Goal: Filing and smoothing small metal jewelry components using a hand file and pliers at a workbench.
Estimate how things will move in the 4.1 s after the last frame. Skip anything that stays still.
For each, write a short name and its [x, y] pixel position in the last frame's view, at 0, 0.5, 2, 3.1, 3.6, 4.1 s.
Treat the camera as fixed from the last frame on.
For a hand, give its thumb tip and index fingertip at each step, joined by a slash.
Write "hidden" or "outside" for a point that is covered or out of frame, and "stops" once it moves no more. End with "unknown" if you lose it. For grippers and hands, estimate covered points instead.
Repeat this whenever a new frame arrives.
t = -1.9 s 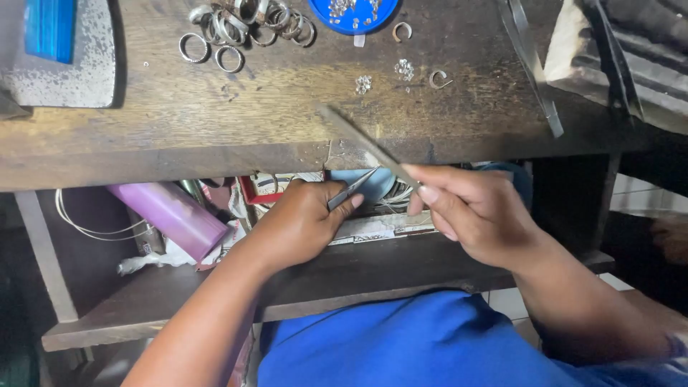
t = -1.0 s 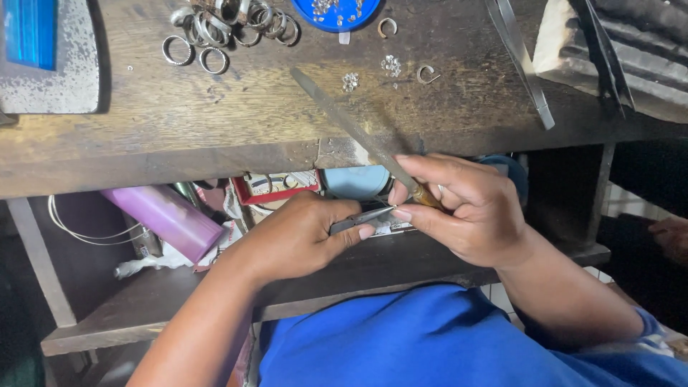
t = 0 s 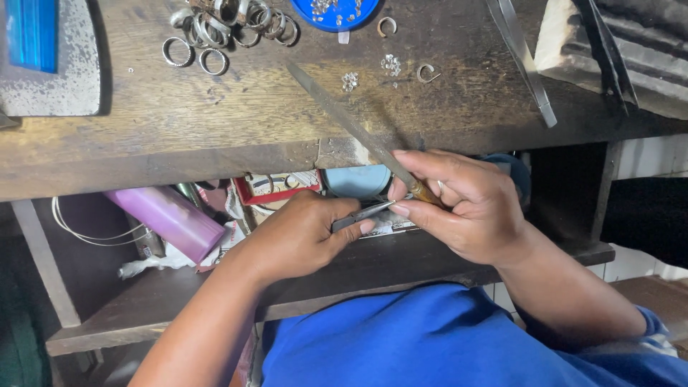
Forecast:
metal hand file with wooden handle: [378, 151] [425, 208] [413, 207] [415, 211] [414, 209] [414, 144]
needle-nose pliers: [353, 218] [342, 194] [343, 194] [343, 195] [343, 196] [349, 209]
left hand: [371, 227]/[344, 235] [353, 191]/[333, 222] [347, 191]/[338, 219] [353, 196]/[334, 219] [347, 189]/[337, 219] [363, 205]/[339, 235]
right hand: [396, 210]/[398, 155] [447, 225]/[424, 199] [433, 228]/[413, 203] [438, 236]/[420, 209] [434, 230]/[414, 208] [425, 196]/[426, 141]

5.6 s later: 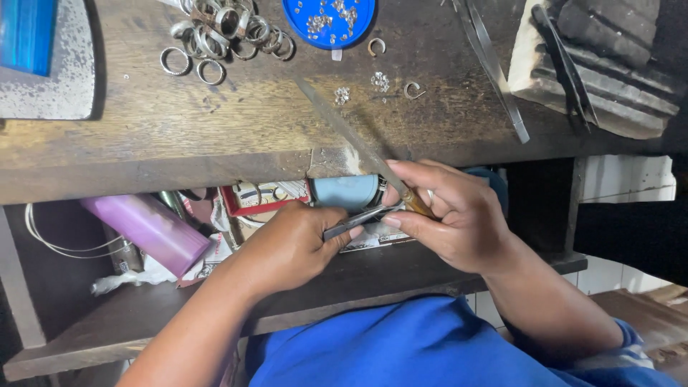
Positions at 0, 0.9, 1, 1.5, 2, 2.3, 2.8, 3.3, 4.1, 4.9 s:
metal hand file with wooden handle: [381, 164] [385, 145] [383, 150] [386, 157] [385, 155] [403, 159] [405, 225] [405, 216] [409, 215] [397, 189]
needle-nose pliers: [346, 225] [341, 215] [343, 221] [343, 226] [343, 227] [328, 201] [337, 204] stops
left hand: [359, 233]/[337, 243] [354, 221]/[326, 241] [359, 227]/[333, 244] [362, 235]/[339, 243] [362, 235]/[335, 245] [342, 204]/[313, 232] [351, 208]/[336, 233] [342, 203]/[335, 232] [341, 202]/[331, 235] [340, 202]/[328, 236]
right hand: [388, 219]/[395, 163] [391, 204]/[398, 148] [389, 206]/[396, 150] [388, 210]/[395, 157] [390, 209]/[399, 156] [413, 199]/[411, 150] [424, 244]/[405, 210] [416, 226]/[396, 202] [425, 228]/[402, 202] [416, 203]/[392, 178]

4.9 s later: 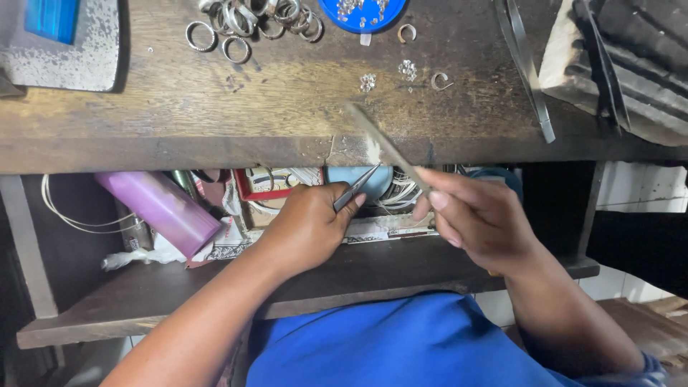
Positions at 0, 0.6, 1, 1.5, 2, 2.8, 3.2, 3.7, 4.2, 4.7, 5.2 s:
metal hand file with wooden handle: [418, 182] [431, 151] [397, 176] [401, 172] [398, 165] [414, 198] [424, 208] [423, 202] [401, 170] [399, 167] [398, 162]
needle-nose pliers: [348, 195] [348, 202] [360, 227] [360, 226] [359, 222] [346, 192] [347, 192] [346, 192] [357, 217] stops
left hand: [355, 193]/[341, 226] [362, 206]/[338, 229] [362, 233]/[341, 239] [368, 235]/[356, 232] [370, 231]/[351, 230] [345, 193]/[338, 214] [346, 191]/[337, 216] [347, 191]/[337, 214] [361, 210]/[340, 226] [370, 221]/[346, 235] [368, 219]/[350, 233]
right hand: [437, 197]/[414, 170] [461, 184]/[447, 144] [408, 220]/[413, 173] [405, 220]/[420, 171] [405, 209]/[416, 165] [430, 210]/[409, 184] [438, 220]/[421, 196] [437, 214]/[419, 190] [415, 215]/[416, 166] [408, 211]/[411, 164] [401, 211]/[412, 159]

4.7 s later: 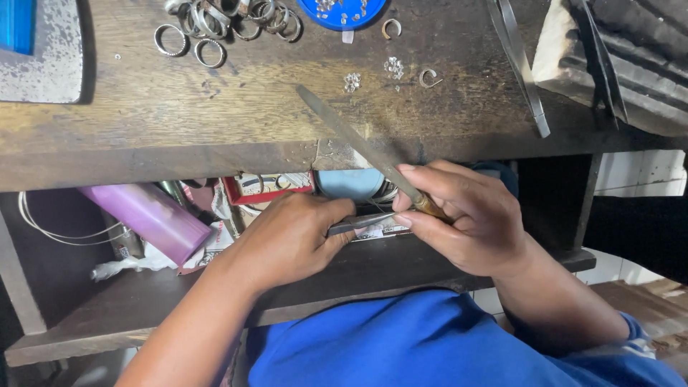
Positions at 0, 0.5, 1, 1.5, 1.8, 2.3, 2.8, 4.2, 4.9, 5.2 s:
metal hand file with wooden handle: [388, 170] [387, 165] [384, 161] [424, 199] [422, 220] [416, 214] [414, 214] [386, 157] [431, 225] [406, 206]
needle-nose pliers: [349, 224] [349, 225] [349, 223] [336, 194] [337, 194] [338, 196] [337, 196] [348, 223] [337, 196] [337, 195]
left hand: [361, 224]/[337, 239] [359, 222]/[341, 237] [358, 221]/[342, 235] [347, 197]/[330, 219] [345, 195]/[332, 219] [345, 194]/[332, 222] [345, 195]/[328, 225] [366, 225]/[341, 245] [341, 198]/[328, 221] [338, 193]/[331, 219]
right hand: [399, 215]/[400, 167] [392, 216]/[400, 163] [390, 216]/[397, 165] [440, 215]/[421, 185] [439, 230]/[417, 209] [427, 224]/[409, 199] [425, 220]/[406, 194] [395, 211]/[399, 160] [449, 240]/[429, 215] [419, 214]/[400, 189]

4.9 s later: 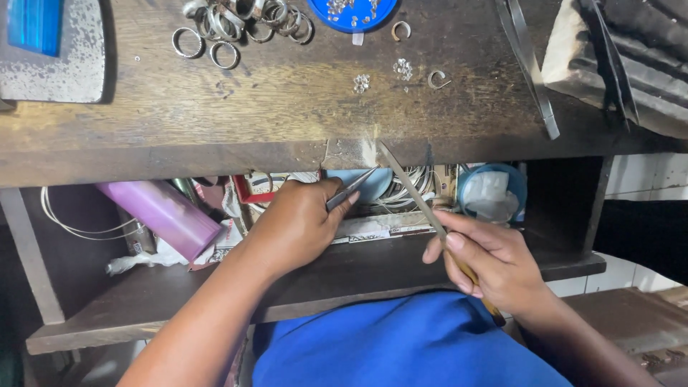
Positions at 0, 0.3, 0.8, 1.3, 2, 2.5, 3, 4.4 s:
metal hand file with wooden handle: [436, 225] [412, 205] [408, 202] [405, 197] [424, 219] [429, 175] [388, 167] [391, 160]
needle-nose pliers: [343, 195] [343, 194] [342, 195] [342, 197] [343, 196] [345, 202] [353, 225] [353, 223]
left hand: [347, 197]/[334, 220] [345, 192]/[337, 217] [346, 194]/[337, 221] [345, 195]/[335, 222] [347, 196]/[334, 224] [353, 203]/[335, 229] [370, 235]/[346, 240] [369, 233]/[346, 234]
right hand: [454, 239]/[434, 215] [424, 213]/[406, 189] [418, 209]/[399, 184] [418, 205]/[399, 180] [438, 233]/[420, 208] [443, 198]/[425, 157] [399, 211]/[406, 170] [395, 216]/[409, 161]

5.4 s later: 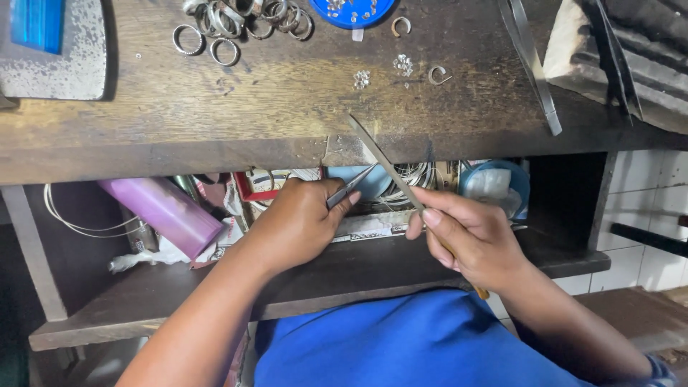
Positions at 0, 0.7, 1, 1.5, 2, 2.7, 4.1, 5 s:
metal hand file with wooden handle: [415, 201] [423, 217] [427, 150] [388, 165] [392, 158] [417, 169] [418, 212] [385, 165]
needle-nose pliers: [342, 192] [343, 193] [344, 204] [353, 224] [354, 224] [342, 198] [342, 193] [351, 221]
left hand: [351, 191]/[335, 221] [353, 191]/[334, 227] [361, 203]/[332, 231] [371, 234]/[355, 240] [372, 237]/[344, 240] [358, 202]/[325, 224] [349, 191]/[333, 222] [368, 232]/[348, 236]
right hand: [430, 211]/[409, 186] [439, 232]/[421, 207] [448, 182]/[432, 145] [402, 214]/[408, 168] [402, 212]/[412, 162] [428, 208]/[425, 159] [437, 226]/[418, 204] [399, 209]/[407, 165]

